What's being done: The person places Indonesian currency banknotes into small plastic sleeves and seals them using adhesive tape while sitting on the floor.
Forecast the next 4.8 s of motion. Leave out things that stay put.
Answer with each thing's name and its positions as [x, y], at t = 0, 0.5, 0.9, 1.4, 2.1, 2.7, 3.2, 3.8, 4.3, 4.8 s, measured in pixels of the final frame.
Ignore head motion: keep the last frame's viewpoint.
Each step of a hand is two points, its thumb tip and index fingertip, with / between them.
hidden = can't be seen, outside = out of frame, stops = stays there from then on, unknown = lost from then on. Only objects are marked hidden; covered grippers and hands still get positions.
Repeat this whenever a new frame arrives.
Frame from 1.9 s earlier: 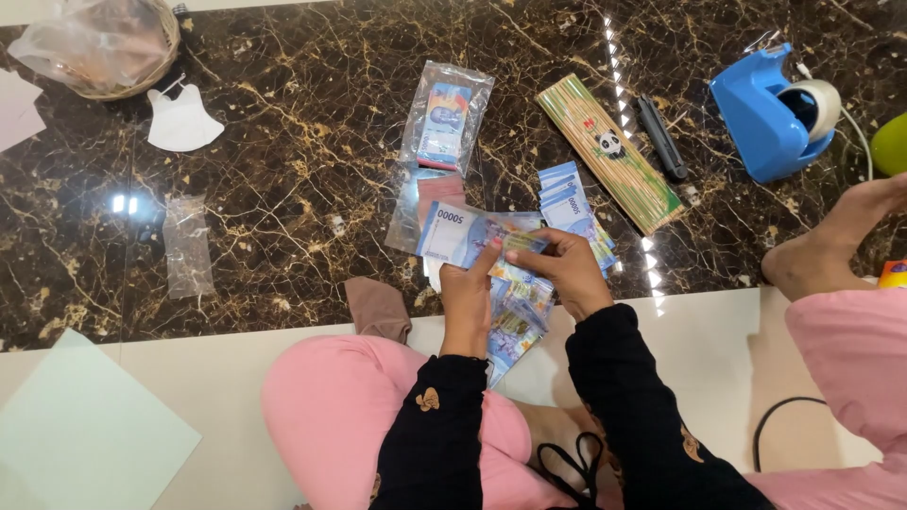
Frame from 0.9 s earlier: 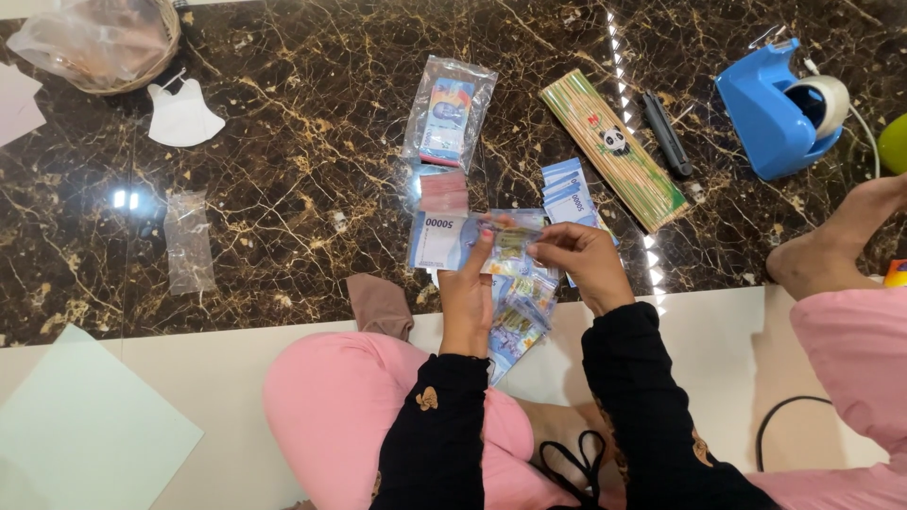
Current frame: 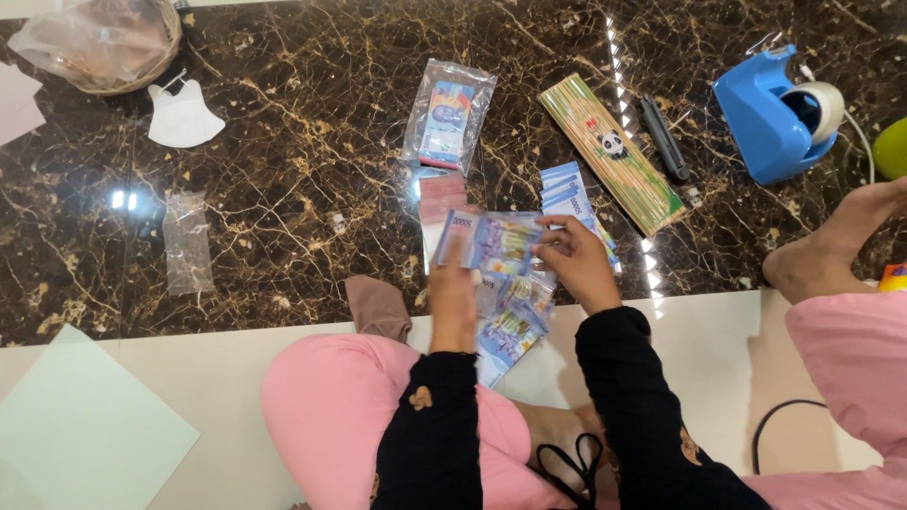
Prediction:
blue banknote in clear sleeve: [492, 244] [493, 381] [512, 339] [521, 340] [510, 339] [514, 332] [511, 283] [521, 292] stops
blue 50000 rupiah banknote: [577, 217] [577, 217] [577, 217] [577, 217] [577, 217] [577, 217] [577, 217] [582, 237] [563, 254] [542, 251]
clear plastic sleeve: hidden [450, 242] [452, 246] [421, 248] [437, 262] [439, 262] [448, 263] [440, 241] [475, 256] [477, 282]
pile of sleeved banknotes: [507, 337] [507, 337] [507, 337] [507, 337] [491, 340] [493, 339] [498, 296] [508, 302] stops
left hand: [460, 243]/[474, 232] [440, 256]/[427, 260] [437, 252]/[420, 247] [414, 265]/[402, 255] [432, 271]/[421, 256] [433, 271]/[422, 251] [430, 261]/[426, 248] [434, 266]/[416, 230] [449, 263]/[448, 227] [475, 259]/[462, 248]
right hand: [532, 251]/[538, 221] [508, 335]/[506, 334] [531, 305]/[536, 299] [551, 321]/[553, 315] [531, 313]/[529, 300] [526, 290]/[523, 288] [527, 254]/[526, 248] [592, 252]/[616, 232] [597, 251]/[592, 232] [577, 240]/[571, 227]

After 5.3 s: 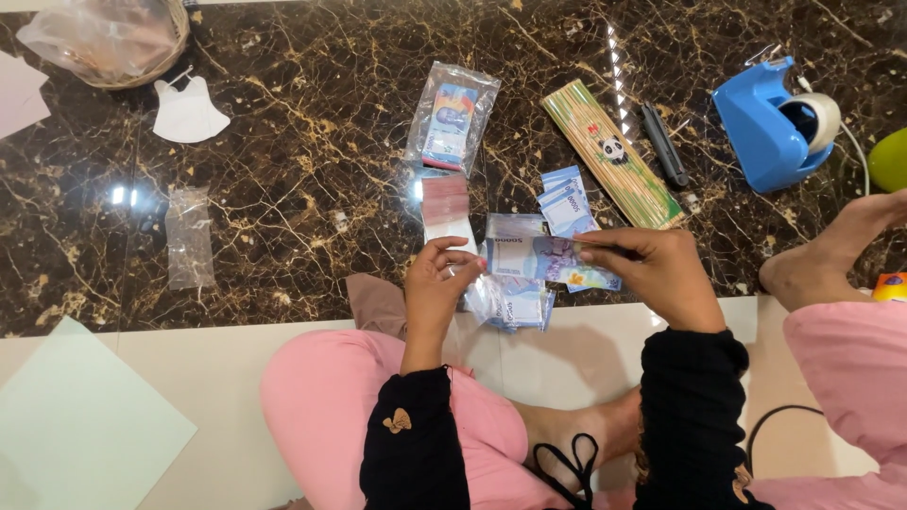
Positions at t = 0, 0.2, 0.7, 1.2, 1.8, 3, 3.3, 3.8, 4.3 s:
blue 50000 rupiah banknote: [550, 261] [553, 267] [568, 295] [552, 311] [529, 284] [485, 250] [481, 248] [470, 246] [466, 244]
clear plastic sleeve: [479, 286] [479, 287] [483, 302] [485, 314] [484, 294] [424, 235] [438, 237] [457, 241] [467, 244]
left hand: [483, 265]/[462, 242] [485, 265]/[467, 248] [507, 285]/[495, 260] [520, 303]/[509, 269] [517, 288]/[504, 260] [456, 249]/[447, 231] [465, 253]/[457, 237] [478, 258]/[477, 255] [482, 260]/[476, 280]
right hand: [584, 253]/[580, 235] [579, 260]/[575, 240] [598, 290]/[581, 262] [572, 303]/[554, 264] [538, 306]/[528, 276] [499, 261]/[511, 231] [502, 260]/[513, 234] [497, 262]/[504, 244] [499, 269]/[515, 263]

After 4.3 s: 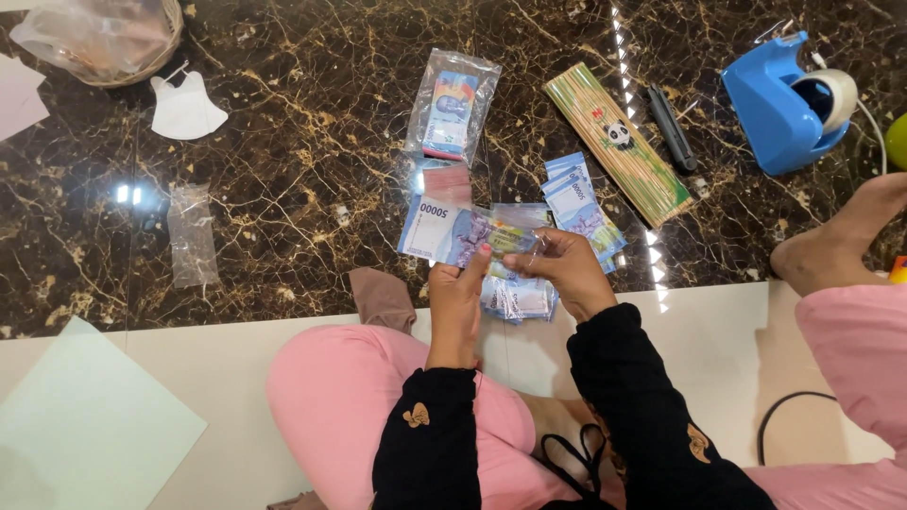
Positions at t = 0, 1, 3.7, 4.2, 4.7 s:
blue 50000 rupiah banknote: [469, 238] [529, 295] stops
blue 50000 rupiah banknote: hidden hidden hidden [808, 129] [746, 117]
clear plastic sleeve: [469, 238] [531, 291] [524, 291] stops
clear plastic sleeve: hidden hidden [447, 260] [459, 264] [429, 205]
left hand: [485, 253]/[480, 273] [297, 342]/[301, 323] [428, 245]/[430, 252] [430, 232]/[427, 241] [411, 204]/[418, 217]
right hand: [503, 262]/[519, 255] [538, 257]/[543, 242] outside/[820, 181] [853, 203]/[842, 133] [770, 220]/[756, 124]

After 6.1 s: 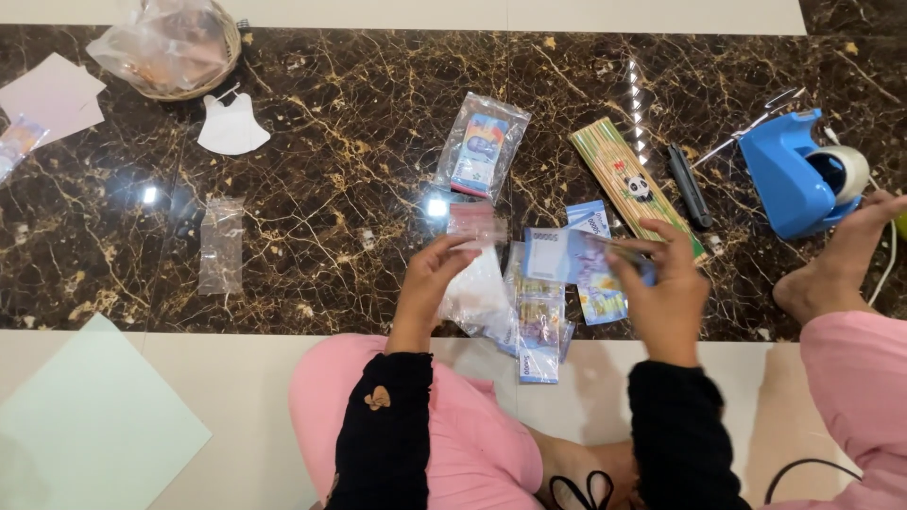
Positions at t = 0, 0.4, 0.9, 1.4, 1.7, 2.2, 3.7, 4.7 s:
blue 50000 rupiah banknote: [584, 259] [582, 262] [560, 263] [565, 264] [564, 272] [568, 292] [577, 327] [568, 335]
clear plastic sleeve: [472, 255] [486, 263] [483, 281] [486, 286] [485, 293] [489, 310] [488, 341] [492, 344]
left hand: [475, 256]/[478, 236] [472, 267]/[487, 230] [489, 262]/[482, 230] [494, 267]/[479, 230] [498, 274]/[490, 244] [507, 291]/[509, 268] [518, 313]/[526, 300] [532, 323]/[542, 297]
right hand: [608, 262]/[634, 226] [612, 270]/[619, 259] [591, 272]/[580, 254] [605, 271]/[593, 252] [598, 277]/[589, 258] [603, 293]/[589, 275] [612, 324]/[585, 303] [586, 328]/[574, 304]

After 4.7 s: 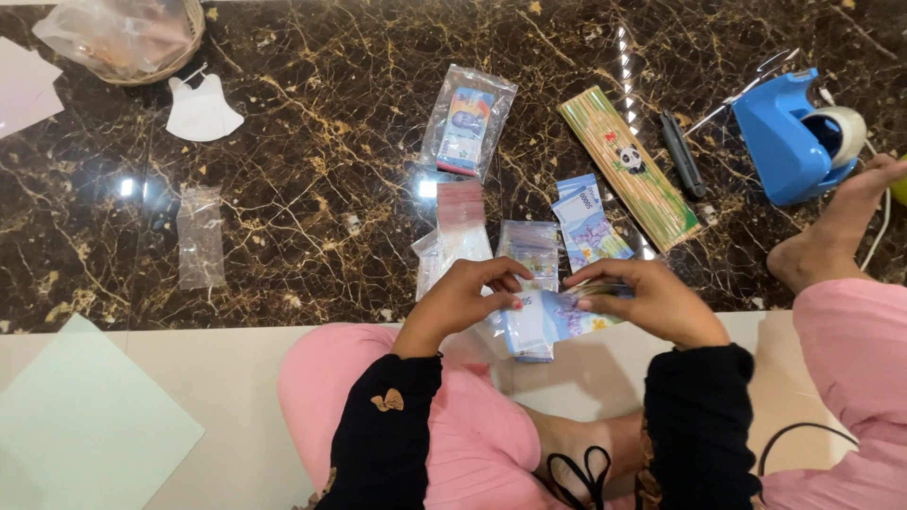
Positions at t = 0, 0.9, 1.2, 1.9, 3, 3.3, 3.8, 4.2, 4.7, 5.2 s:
blue 50000 rupiah banknote: [560, 316] [541, 245] [520, 243] [499, 247] [506, 254] [511, 249] [503, 252] [499, 254] [497, 259] [491, 253]
clear plastic sleeve: [482, 329] [470, 228] [457, 209] [455, 219] [446, 222] [435, 203] [438, 207] [438, 213] [442, 217] [453, 224]
left hand: [522, 305]/[531, 277] [475, 239]/[467, 226] [464, 236]/[452, 220] [459, 243]/[454, 237] [483, 237]/[476, 224] [488, 238]/[482, 226] [496, 241]/[487, 226] [489, 239]/[477, 221] stops
right hand: [577, 308]/[564, 284] [556, 262]/[566, 234] [533, 257]/[546, 236] [513, 263]/[528, 245] [511, 263]/[522, 254] [518, 262]/[532, 240] [506, 267]/[527, 245] [506, 269]/[517, 260] [505, 271]/[515, 261] [514, 271]/[523, 267]

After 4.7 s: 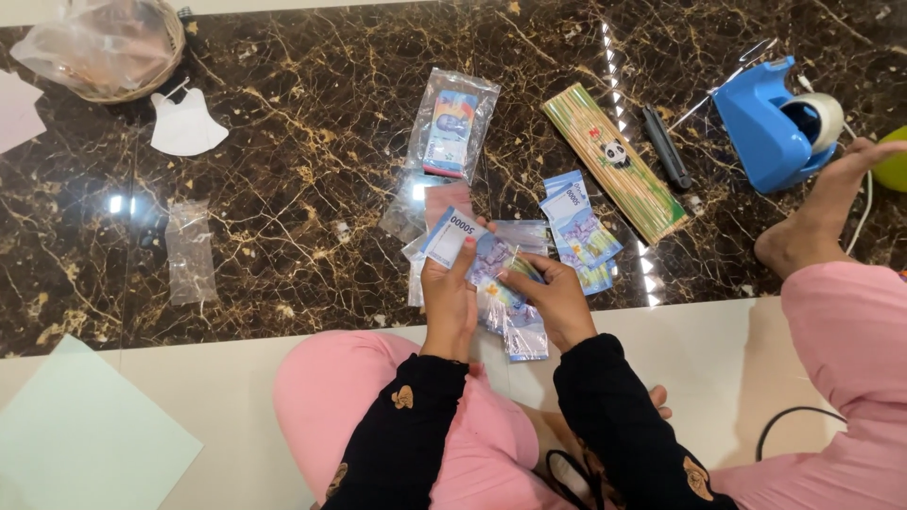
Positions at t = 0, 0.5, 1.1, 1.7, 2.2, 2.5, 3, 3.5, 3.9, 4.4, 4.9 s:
blue 50000 rupiah banknote: [485, 259] [479, 253] [477, 247] [469, 242] [483, 242] [492, 218] [548, 227] [587, 303] [519, 313] [522, 304] [522, 304]
clear plastic sleeve: [428, 220] [439, 227] [466, 238] [469, 242] [483, 242] [497, 215] [551, 225] [587, 299] [520, 309] [522, 302] [522, 302]
clear plastic sleeve: hidden hidden hidden hidden hidden hidden [441, 268] [460, 279] [450, 274] stops
left hand: [474, 239]/[465, 218] [478, 240]/[467, 223] [496, 247]/[490, 237] [458, 246]/[466, 245] [462, 238]/[461, 231] [467, 252]/[456, 244] [524, 265]/[514, 255] [462, 260]/[445, 249] [432, 287]/[399, 260] [432, 267]/[418, 258] [418, 252]/[413, 245]
right hand: [492, 271]/[503, 260] [502, 270]/[511, 267] [504, 269]/[514, 260] [507, 269]/[516, 263] [522, 265]/[533, 262] [622, 216]/[618, 204] [550, 243]/[536, 219] [584, 285]/[592, 258] [529, 294]/[543, 280] [497, 276]/[503, 261] [509, 268]/[508, 251]

